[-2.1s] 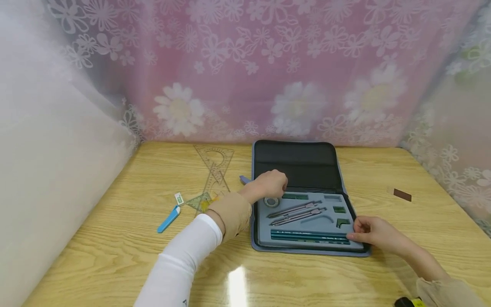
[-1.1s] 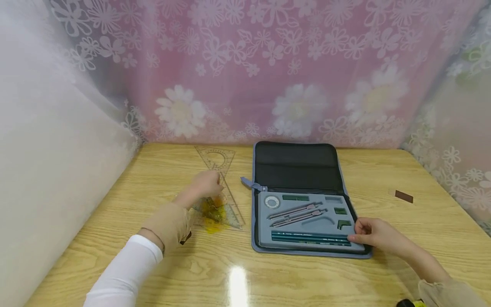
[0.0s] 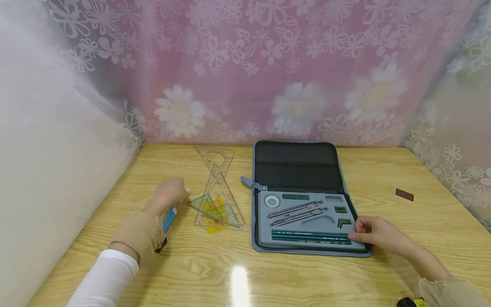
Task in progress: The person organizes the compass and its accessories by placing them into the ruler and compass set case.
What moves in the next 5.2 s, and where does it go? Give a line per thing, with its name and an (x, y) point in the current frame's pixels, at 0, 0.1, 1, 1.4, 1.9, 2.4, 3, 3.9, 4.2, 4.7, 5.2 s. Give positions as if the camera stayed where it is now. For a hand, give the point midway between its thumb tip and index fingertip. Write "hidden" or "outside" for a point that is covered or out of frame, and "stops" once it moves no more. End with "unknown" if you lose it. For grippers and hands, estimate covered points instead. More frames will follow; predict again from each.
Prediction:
small white eraser: (186, 190) (188, 189) (234, 181) (251, 180) (287, 182) (320, 192) (338, 197) (339, 198) (340, 199) (339, 199) (334, 199)
left hand: (191, 196) (192, 194) (233, 186) (248, 183) (286, 184) (316, 192) (337, 196) (339, 199) (341, 198) (339, 198) (333, 198)

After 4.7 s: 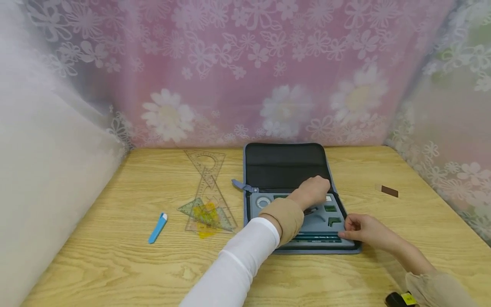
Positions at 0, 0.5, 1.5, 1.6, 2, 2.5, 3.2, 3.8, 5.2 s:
blue utility knife: (158, 228) (158, 228) (158, 228) (158, 228) (158, 228) (156, 229) (181, 209) (252, 202) (312, 218)
left hand: (328, 197) (323, 197) (242, 186) (226, 184) (178, 205) (169, 226) (186, 213) (255, 206) (308, 217)
right hand: (347, 231) (346, 233) (345, 232) (345, 232) (345, 231) (342, 222) stops

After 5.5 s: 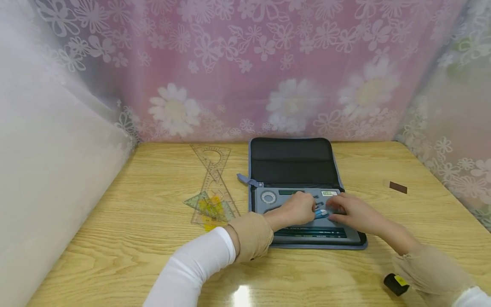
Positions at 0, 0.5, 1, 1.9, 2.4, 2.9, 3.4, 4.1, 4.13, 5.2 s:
clear set square with protractor cutout: (213, 158) (213, 158) (213, 158) (213, 158) (213, 158) (213, 158) (213, 158) (211, 156) (210, 157) (194, 164)
left hand: (313, 214) (304, 218) (306, 219) (305, 222) (302, 221) (301, 215) (245, 168) (222, 174) (222, 175) (178, 158)

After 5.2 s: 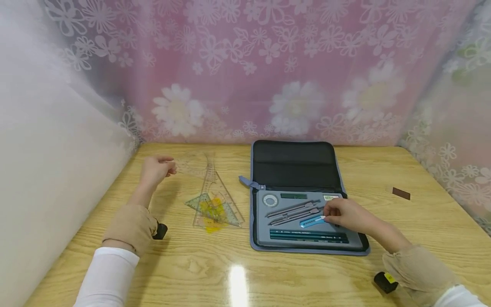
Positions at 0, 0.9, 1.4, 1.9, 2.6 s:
clear set square with protractor cutout: (196, 165) (268, 160) (265, 161) (265, 157) (283, 142)
left hand: (180, 159) (244, 153) (241, 154) (239, 151) (258, 133)
right hand: (328, 218) (331, 210) (343, 162) (339, 154) (345, 158)

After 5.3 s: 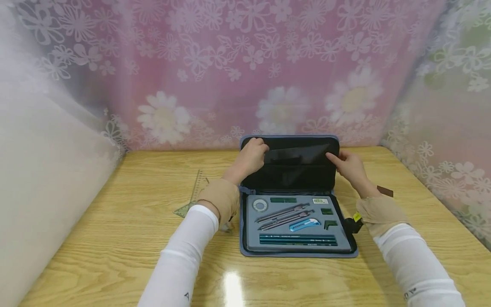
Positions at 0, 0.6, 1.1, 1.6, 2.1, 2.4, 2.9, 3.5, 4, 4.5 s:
long clear 30-60 set square: (199, 189) (199, 189) (199, 189) (206, 209) (208, 208) (209, 206) (208, 201) (210, 167) (227, 166) (241, 153)
left hand: (271, 152) (278, 152) (220, 160) (204, 193) (209, 194) (210, 190) (204, 191) (199, 168) (244, 143) (259, 142)

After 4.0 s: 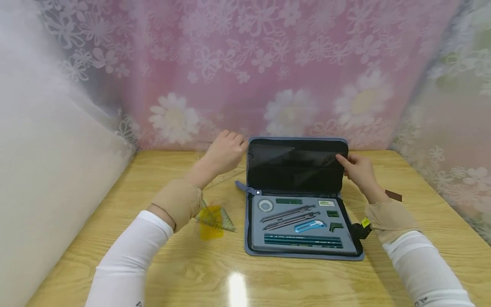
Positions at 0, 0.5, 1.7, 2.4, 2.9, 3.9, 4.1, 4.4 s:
long clear 30-60 set square: (232, 167) (246, 155) (251, 142) (250, 140) (257, 140) (261, 125) (275, 121) (302, 124)
left hand: (250, 145) (265, 145) (277, 158) (265, 130) (255, 130) (262, 112) (278, 107) (306, 114)

